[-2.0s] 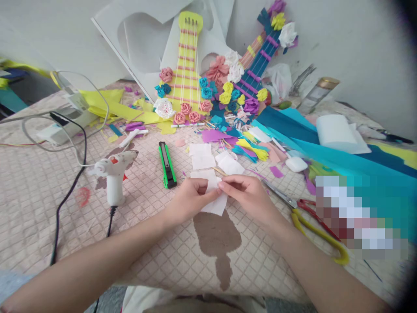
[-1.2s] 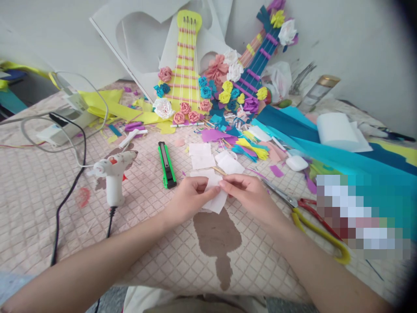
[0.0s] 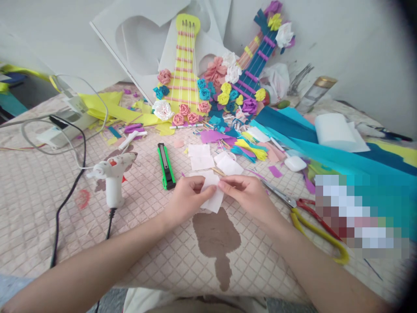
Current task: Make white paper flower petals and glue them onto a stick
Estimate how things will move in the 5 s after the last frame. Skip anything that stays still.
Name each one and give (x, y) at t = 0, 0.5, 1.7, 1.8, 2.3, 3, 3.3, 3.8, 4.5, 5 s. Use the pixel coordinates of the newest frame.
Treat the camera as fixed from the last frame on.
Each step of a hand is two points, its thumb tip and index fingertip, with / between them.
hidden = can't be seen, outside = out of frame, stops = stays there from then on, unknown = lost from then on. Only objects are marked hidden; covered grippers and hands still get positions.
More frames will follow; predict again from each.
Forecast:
left hand: (215, 187)/(202, 198) (219, 188)/(205, 199) (220, 186)/(215, 182) (220, 186)/(215, 182) (220, 187)/(214, 184) (220, 187)/(215, 184) (222, 191)/(217, 184) stops

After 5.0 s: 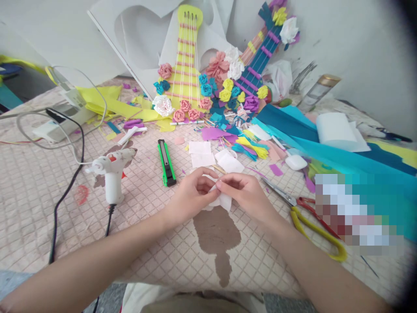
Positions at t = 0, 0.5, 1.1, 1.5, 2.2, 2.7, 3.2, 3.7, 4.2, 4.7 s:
left hand: (224, 190)/(218, 180) (221, 185)/(218, 179) (217, 177)/(215, 180) (215, 183)/(215, 184) (217, 187)/(221, 187) (218, 181)/(214, 181) (218, 183)/(213, 179) (218, 184)/(213, 178) (218, 185)/(216, 179) (219, 184)/(218, 191)

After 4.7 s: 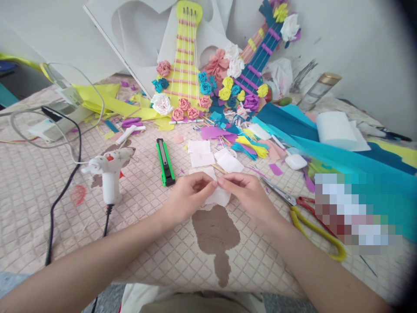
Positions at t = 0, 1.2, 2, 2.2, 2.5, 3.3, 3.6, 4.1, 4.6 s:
left hand: (219, 184)/(217, 191) (217, 185)/(216, 192) (217, 184)/(215, 193) (218, 184)/(216, 192) (218, 184)/(217, 193) (221, 191)/(218, 200) (220, 186)/(220, 196) (219, 186)/(219, 195) (217, 188)/(210, 198)

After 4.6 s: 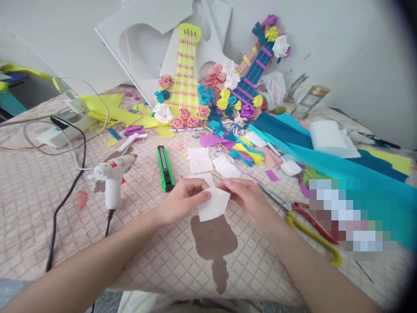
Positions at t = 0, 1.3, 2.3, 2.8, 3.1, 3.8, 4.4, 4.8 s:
left hand: (215, 193)/(208, 203) (219, 194)/(216, 206) (216, 193)/(215, 199) (215, 195)/(214, 203) (216, 195)/(215, 203) stops
right hand: (222, 182)/(217, 194) (218, 187)/(220, 187) (219, 189)/(215, 186) (220, 184)/(219, 193) (215, 190)/(214, 193) (213, 193)/(215, 192) stops

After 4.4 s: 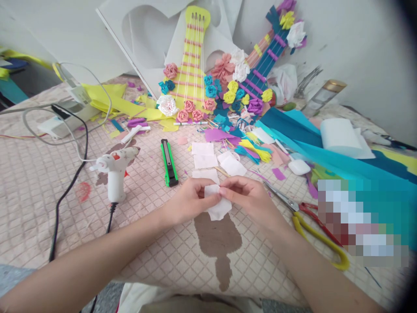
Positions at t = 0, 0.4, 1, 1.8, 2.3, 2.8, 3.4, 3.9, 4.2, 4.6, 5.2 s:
left hand: (223, 196)/(221, 202) (225, 196)/(221, 203) (225, 194)/(222, 201) (224, 195)/(220, 203) (224, 192)/(215, 203) (222, 191)/(215, 199) (224, 192)/(217, 203) (220, 185)/(215, 184) (219, 185)/(217, 190) (216, 178)/(216, 189) (222, 186)/(218, 185)

